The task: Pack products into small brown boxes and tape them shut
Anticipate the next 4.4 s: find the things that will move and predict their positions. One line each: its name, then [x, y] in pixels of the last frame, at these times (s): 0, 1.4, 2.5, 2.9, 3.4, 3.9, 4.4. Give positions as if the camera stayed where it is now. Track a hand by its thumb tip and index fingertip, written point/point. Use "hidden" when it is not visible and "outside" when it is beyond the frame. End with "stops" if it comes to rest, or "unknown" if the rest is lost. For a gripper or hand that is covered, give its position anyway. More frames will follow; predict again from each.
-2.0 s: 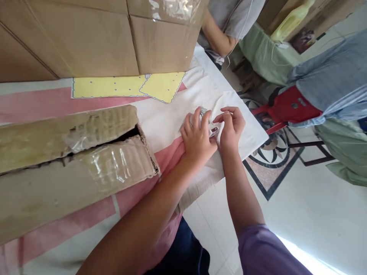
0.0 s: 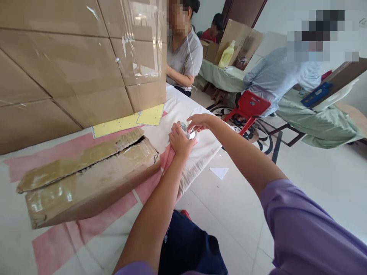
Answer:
small brown taped cardboard box: [91, 180] [91, 180] [91, 180] [91, 180] [91, 180] [111, 173] [97, 183]
left hand: [191, 139]/[178, 123] [192, 138]/[179, 121] [191, 138]/[183, 125] [186, 181]/[180, 167] [141, 199]/[149, 193] [45, 227]/[77, 203] [62, 213]/[82, 191]
right hand: [185, 131]/[186, 125] [193, 138]/[191, 130] [204, 137]/[201, 126] [185, 178]/[182, 151] [139, 198]/[148, 159] [110, 167]/[103, 147] [81, 179]/[71, 164]

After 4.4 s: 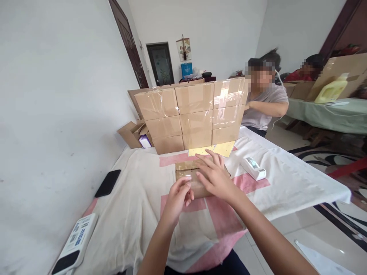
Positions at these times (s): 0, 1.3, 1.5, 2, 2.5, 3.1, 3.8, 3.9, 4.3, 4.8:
small brown taped cardboard box: [198, 178] [198, 179] [198, 179] [201, 178] [202, 177] [201, 177] [334, 197] [308, 171] [250, 128] [250, 128]
left hand: [192, 182]/[192, 179] [177, 173]/[175, 173] [177, 174]/[174, 171] [176, 176]/[174, 171] [179, 176]/[174, 171] [180, 168]/[181, 161] [203, 189]/[203, 184] [203, 190]/[204, 184] [203, 190]/[206, 189] [159, 171]/[159, 170]
right hand: [197, 172]/[193, 165] [183, 158]/[186, 163] [182, 160]/[185, 165] [181, 172]/[182, 177] [179, 174]/[183, 170] [223, 182]/[224, 159] [339, 212]/outside [298, 175]/[350, 173] [256, 151]/[268, 144] [175, 162]/[181, 169]

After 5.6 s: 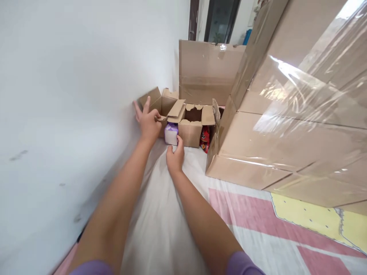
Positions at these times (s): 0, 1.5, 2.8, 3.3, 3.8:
purple tissue pack: [171, 134] [170, 132] hidden outside hidden
left hand: [155, 121]/[158, 120] [136, 105]/[139, 104] unknown
right hand: [171, 146]/[177, 135] [175, 131]/[171, 127] unknown

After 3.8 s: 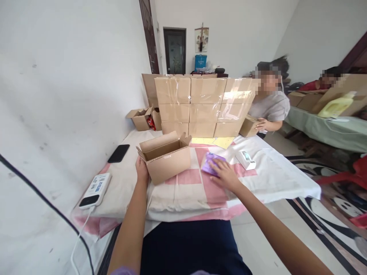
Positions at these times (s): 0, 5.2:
small brown cardboard box with notched flaps: [166, 158] [194, 193]
purple tissue pack: [213, 163] [185, 177]
right hand: [212, 174]/[209, 161] [202, 176]/[198, 165]

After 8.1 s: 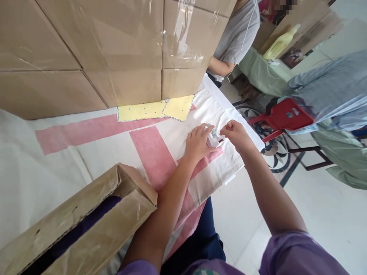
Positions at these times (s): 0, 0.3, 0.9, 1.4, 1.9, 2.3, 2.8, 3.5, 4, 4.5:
small brown cardboard box with notched flaps: [77, 228] [77, 228] [77, 228] [77, 228] [77, 228] [95, 207] [93, 215] [83, 234] [103, 260] [271, 150]
left hand: [216, 148]/[213, 127] [215, 147]/[211, 123] [216, 142]/[211, 124] [232, 194]/[227, 185] outside unknown
right hand: [219, 133]/[229, 128] [228, 141]/[237, 137] [228, 152]/[237, 154] [221, 189]/[238, 191] [141, 267]/[139, 251] outside/[37, 251] outside/[21, 250] outside/[5, 269] outside/[163, 203] [270, 165]/[302, 159]

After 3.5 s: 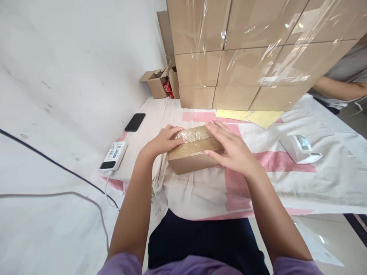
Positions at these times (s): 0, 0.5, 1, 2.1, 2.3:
small brown cardboard box with notched flaps: [195, 149] [206, 160] outside [278, 91] hidden
left hand: [185, 139]/[183, 131] [192, 142]/[196, 138] [206, 136]/[203, 136] [163, 104]/[154, 100] [165, 96]/[149, 90]
right hand: [204, 151]/[204, 123] [236, 191]/[247, 143] outside [171, 105]/[170, 98] [164, 98]/[164, 93]

